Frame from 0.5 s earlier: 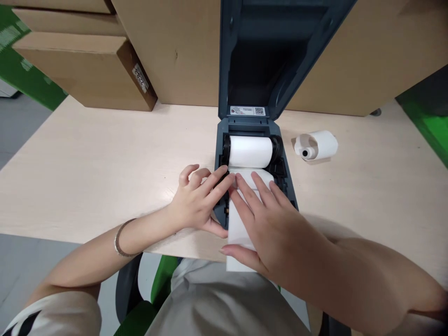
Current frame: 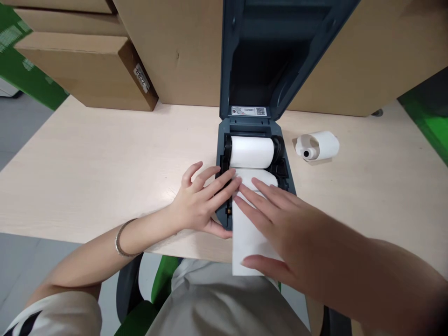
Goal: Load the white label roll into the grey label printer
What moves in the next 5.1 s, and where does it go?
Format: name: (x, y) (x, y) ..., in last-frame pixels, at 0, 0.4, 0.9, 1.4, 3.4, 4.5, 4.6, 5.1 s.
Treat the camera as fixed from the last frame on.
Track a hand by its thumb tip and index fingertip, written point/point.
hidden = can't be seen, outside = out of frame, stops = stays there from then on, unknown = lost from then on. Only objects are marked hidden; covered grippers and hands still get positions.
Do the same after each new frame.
grey label printer's hinged lid: (272, 49) (272, 49) (282, 34) (275, 165) (317, 35) (271, 49) stops
large white label roll: (252, 152) (252, 152) (252, 152) (252, 152) (252, 152) (248, 152) (249, 152) (299, 128)
left hand: (238, 240)/(240, 181) (238, 227)/(242, 219) (232, 236)/(233, 241) (231, 248)/(244, 287) (237, 240)/(238, 167) (239, 244)/(239, 167) (239, 244)/(238, 167) (243, 246)/(235, 167)

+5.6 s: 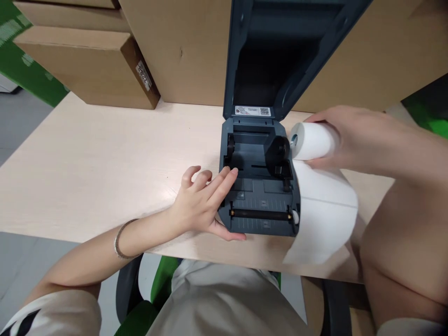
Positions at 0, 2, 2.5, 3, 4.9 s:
large white label roll: (314, 141) (306, 151) stops
small white paper roll: hidden (332, 153) (304, 152) (262, 151) (252, 163)
right hand: (302, 155)/(305, 131) (322, 155)/(321, 131) unknown

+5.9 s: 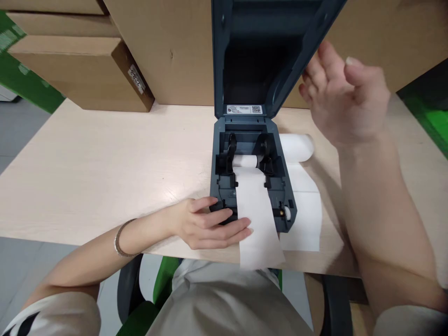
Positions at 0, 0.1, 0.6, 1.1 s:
grey label printer's hinged lid: (261, 49) (262, 49) (313, 64) (259, 167)
right hand: (329, 68)/(304, 42) (335, 64)/(297, 34) (390, 16)/(297, 53) (275, 196)/(255, 118)

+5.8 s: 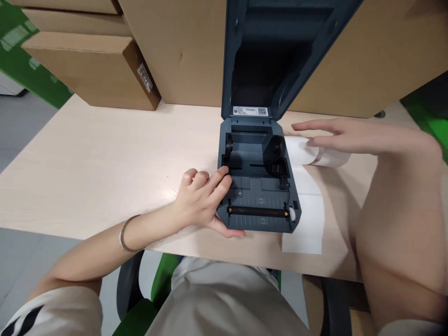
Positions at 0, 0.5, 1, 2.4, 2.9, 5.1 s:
grey label printer's hinged lid: (273, 49) (273, 49) (273, 49) (273, 49) (273, 49) (311, 118)
large white label roll: (301, 150) (307, 141) (330, 123) (251, 149) (252, 153) (252, 153)
right hand: (302, 139)/(295, 130) (299, 157)/(296, 145) (306, 167)/(317, 113) (247, 163)/(240, 134) (225, 205)/(230, 169) (377, 55)/(284, 77)

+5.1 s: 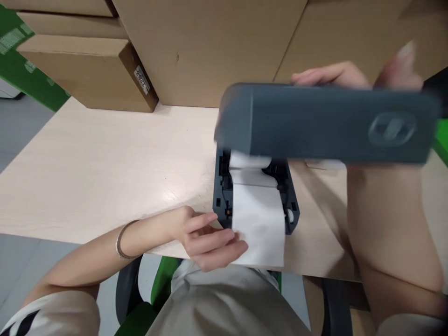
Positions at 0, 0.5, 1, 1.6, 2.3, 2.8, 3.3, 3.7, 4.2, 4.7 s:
grey label printer's hinged lid: (308, 119) (263, 170) (262, 171) (260, 169) (266, 166) (266, 119) (267, 81) (267, 53) stops
large white label roll: (250, 158) (250, 158) (250, 158) (250, 158) (250, 158) (250, 158) (250, 158) (248, 152) (248, 150) (317, 138)
right hand: (372, 57)/(280, 79) (271, 202)/(248, 133) (263, 207)/(247, 142) (279, 218)/(239, 183) (299, 229)/(246, 200) unknown

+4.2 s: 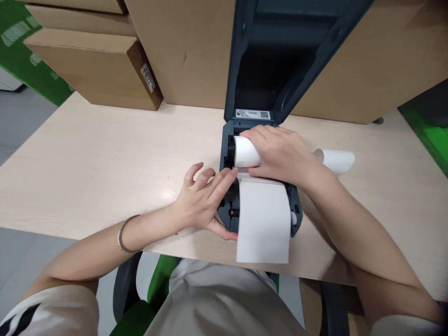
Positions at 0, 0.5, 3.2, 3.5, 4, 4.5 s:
large white label roll: (253, 151) (323, 141) hidden hidden hidden (304, 152)
small white paper roll: (335, 161) hidden (299, 143) (265, 152) (258, 161) (252, 170)
right hand: (252, 162)/(244, 139) (309, 168)/(308, 124) (282, 157)/(277, 143) (263, 159)/(262, 162) (258, 169)/(268, 172) (243, 200)/(246, 186)

